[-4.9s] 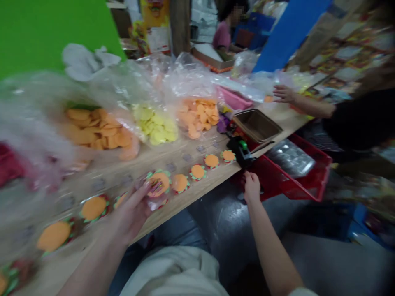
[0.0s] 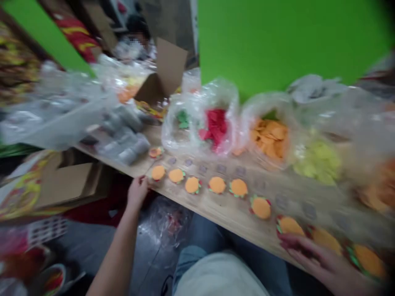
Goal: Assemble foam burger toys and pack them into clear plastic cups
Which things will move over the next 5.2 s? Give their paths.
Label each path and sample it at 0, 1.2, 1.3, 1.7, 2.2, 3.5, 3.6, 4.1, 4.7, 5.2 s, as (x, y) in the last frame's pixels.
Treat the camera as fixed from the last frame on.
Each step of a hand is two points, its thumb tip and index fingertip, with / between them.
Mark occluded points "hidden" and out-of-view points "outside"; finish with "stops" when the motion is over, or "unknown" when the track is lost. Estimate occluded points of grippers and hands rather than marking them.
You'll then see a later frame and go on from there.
foam burger in clear plastic cup: (158, 173) (162, 181) (175, 182) (207, 195) (226, 231) (247, 203) (250, 203) (254, 207) (255, 221) (250, 206)
right hand: (288, 251)/(277, 239) (175, 180)/(171, 163) (182, 201)/(175, 181) (222, 199)/(222, 187) (237, 218)/(242, 230) (263, 196)/(257, 206) (268, 195)/(258, 203) (268, 197)/(265, 209) (262, 200)/(264, 214) (268, 199)/(257, 203)

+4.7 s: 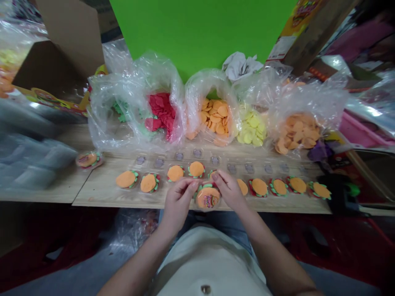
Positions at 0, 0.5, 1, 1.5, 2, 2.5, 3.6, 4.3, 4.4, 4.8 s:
foam burger in clear plastic cup: (208, 197) (204, 186) (205, 180) (192, 169) (203, 233) (203, 251) (221, 249) (220, 249) (226, 232) (264, 182)
left hand: (195, 183)/(199, 181) (191, 171)/(195, 170) (204, 179)/(201, 171) (191, 170)/(188, 162) (197, 236)/(196, 217) (205, 239)/(209, 237) (222, 232)/(224, 229) (222, 233)/(227, 233) (225, 227)/(228, 215) (272, 184)/(262, 175)
right hand: (213, 177)/(217, 188) (218, 174)/(212, 180) (213, 165)/(213, 176) (205, 178)/(202, 182) (215, 221)/(217, 226) (210, 243)/(210, 248) (230, 240)/(233, 246) (227, 240)/(232, 248) (235, 223)/(239, 234) (263, 200)/(254, 205)

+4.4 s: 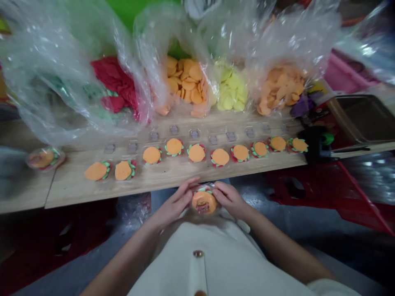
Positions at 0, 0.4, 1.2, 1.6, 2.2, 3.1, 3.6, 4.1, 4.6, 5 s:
foam burger in clear plastic cup: (204, 201) (235, 148) (263, 145) (265, 143) (232, 137) (200, 135) (17, 175) (18, 161) stops
foam burger in clear plastic cup: (98, 171) (98, 171) (98, 171) (98, 171) (98, 171) (98, 171) (98, 171) (98, 171) (82, 187) (71, 188)
left hand: (200, 197)/(205, 185) (245, 147)/(237, 140) (265, 128)/(273, 131) (272, 131)/(276, 133) (236, 131)/(236, 125) (191, 133)/(187, 122) outside/(7, 169) (34, 185)/(46, 186) (62, 193)/(65, 196) (54, 194)/(63, 194)
right hand: (212, 191)/(218, 200) (237, 165)/(230, 172) (351, 151)/(348, 153) (339, 160)/(335, 164) (248, 155)/(259, 134) (208, 145)/(203, 148) unknown

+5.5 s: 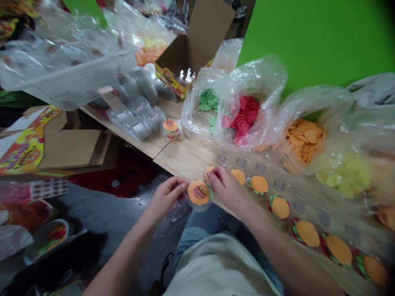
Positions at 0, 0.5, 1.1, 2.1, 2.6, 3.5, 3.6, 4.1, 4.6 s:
foam burger in clear plastic cup: (199, 193) (242, 266) (267, 257) (282, 212) (268, 246) (268, 288) (267, 285) (312, 233) (361, 234)
left hand: (189, 184)/(190, 186) (237, 247)/(237, 244) (265, 245)/(264, 240) (299, 228)/(280, 199) (276, 246)/(270, 228) (281, 276)/(282, 281) (279, 269)/(278, 272) (319, 235)/(308, 216) (381, 238)/(364, 228)
right hand: (208, 178)/(208, 179) (249, 239)/(255, 258) (270, 224)/(271, 242) (311, 212)/(290, 211) (281, 233)/(279, 240) (272, 280)/(272, 288) (275, 274)/(274, 283) (329, 259)/(307, 253) outside

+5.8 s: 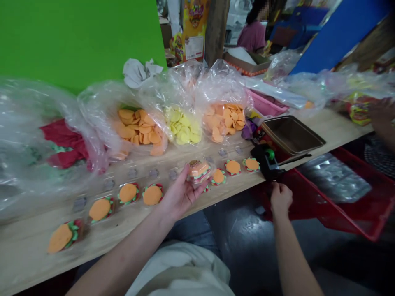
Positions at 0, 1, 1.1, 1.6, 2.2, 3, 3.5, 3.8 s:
foam burger in clear plastic cup: (199, 172) (166, 176) (164, 175) (145, 193) outside stops
foam burger in clear plastic cup: (64, 238) (64, 238) (64, 238) (64, 238) (64, 238) outside (16, 286) (71, 274)
left hand: (191, 165)/(203, 166) (142, 181)/(147, 172) (139, 182)/(142, 170) (108, 219)/(109, 189) outside outside outside (29, 292)/(45, 292)
right hand: (274, 177)/(271, 180) (177, 198)/(182, 188) (177, 199)/(179, 198) (126, 215)/(127, 220) (107, 267)/(107, 260) (34, 223)/(53, 214) outside outside/(46, 295)

